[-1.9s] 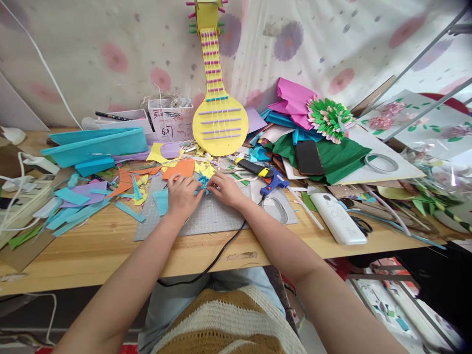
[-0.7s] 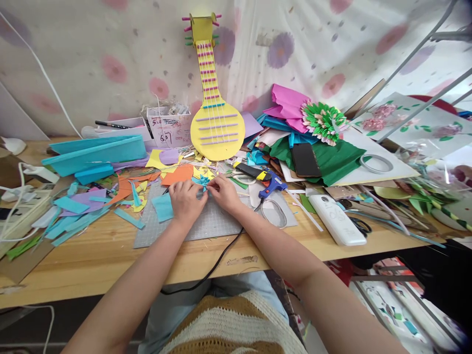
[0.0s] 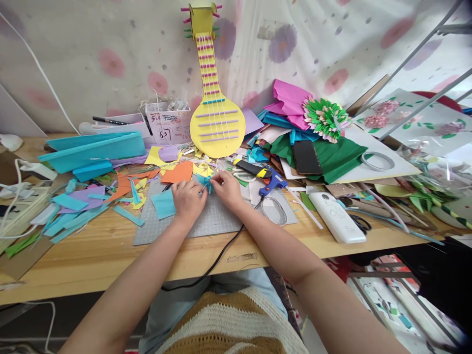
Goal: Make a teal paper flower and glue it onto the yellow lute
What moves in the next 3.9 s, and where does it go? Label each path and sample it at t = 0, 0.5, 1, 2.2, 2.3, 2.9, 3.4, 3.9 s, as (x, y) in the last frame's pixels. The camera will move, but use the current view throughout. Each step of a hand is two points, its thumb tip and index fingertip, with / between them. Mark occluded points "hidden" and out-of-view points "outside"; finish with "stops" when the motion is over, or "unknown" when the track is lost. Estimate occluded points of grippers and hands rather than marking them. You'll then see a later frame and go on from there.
right hand: (212, 181)/(212, 182) (213, 182)/(212, 184) (213, 190)/(211, 191) (212, 193)/(208, 193) (212, 193)/(208, 192) (215, 188)/(211, 187) (216, 195)/(217, 194) (216, 194)/(217, 195)

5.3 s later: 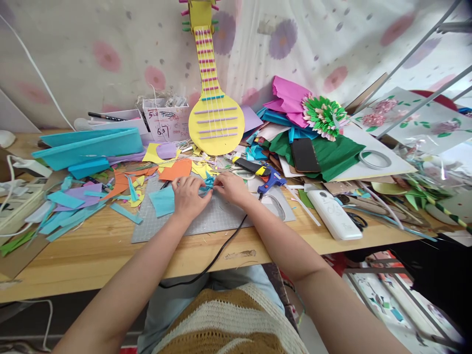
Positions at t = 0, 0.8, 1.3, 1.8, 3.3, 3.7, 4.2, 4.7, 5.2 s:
left hand: (209, 189)/(204, 187) (205, 190)/(203, 195) (202, 184)/(199, 186) stops
right hand: (215, 187)/(215, 187) (213, 183)/(212, 184) (211, 186)/(212, 187) (212, 186)/(213, 187) (215, 178)/(213, 178) (206, 183)/(206, 184) (207, 183)/(206, 183) (207, 182)/(208, 183) (211, 182)/(208, 183)

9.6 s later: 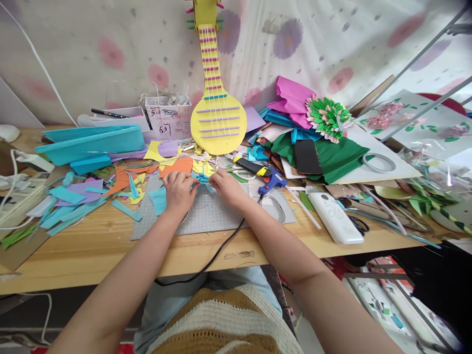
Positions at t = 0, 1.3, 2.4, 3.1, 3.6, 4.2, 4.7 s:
left hand: (199, 184)/(198, 184) (187, 180)/(183, 173) (197, 190)/(194, 182) (200, 187)/(195, 190) (199, 191)/(202, 189) (200, 186)/(199, 188) (201, 186)/(199, 184)
right hand: (214, 183)/(209, 185) (217, 182)/(219, 181) (211, 186)/(216, 188) (219, 185)/(220, 188) (221, 177)/(222, 178) (205, 186)/(205, 179) (206, 185)/(204, 183)

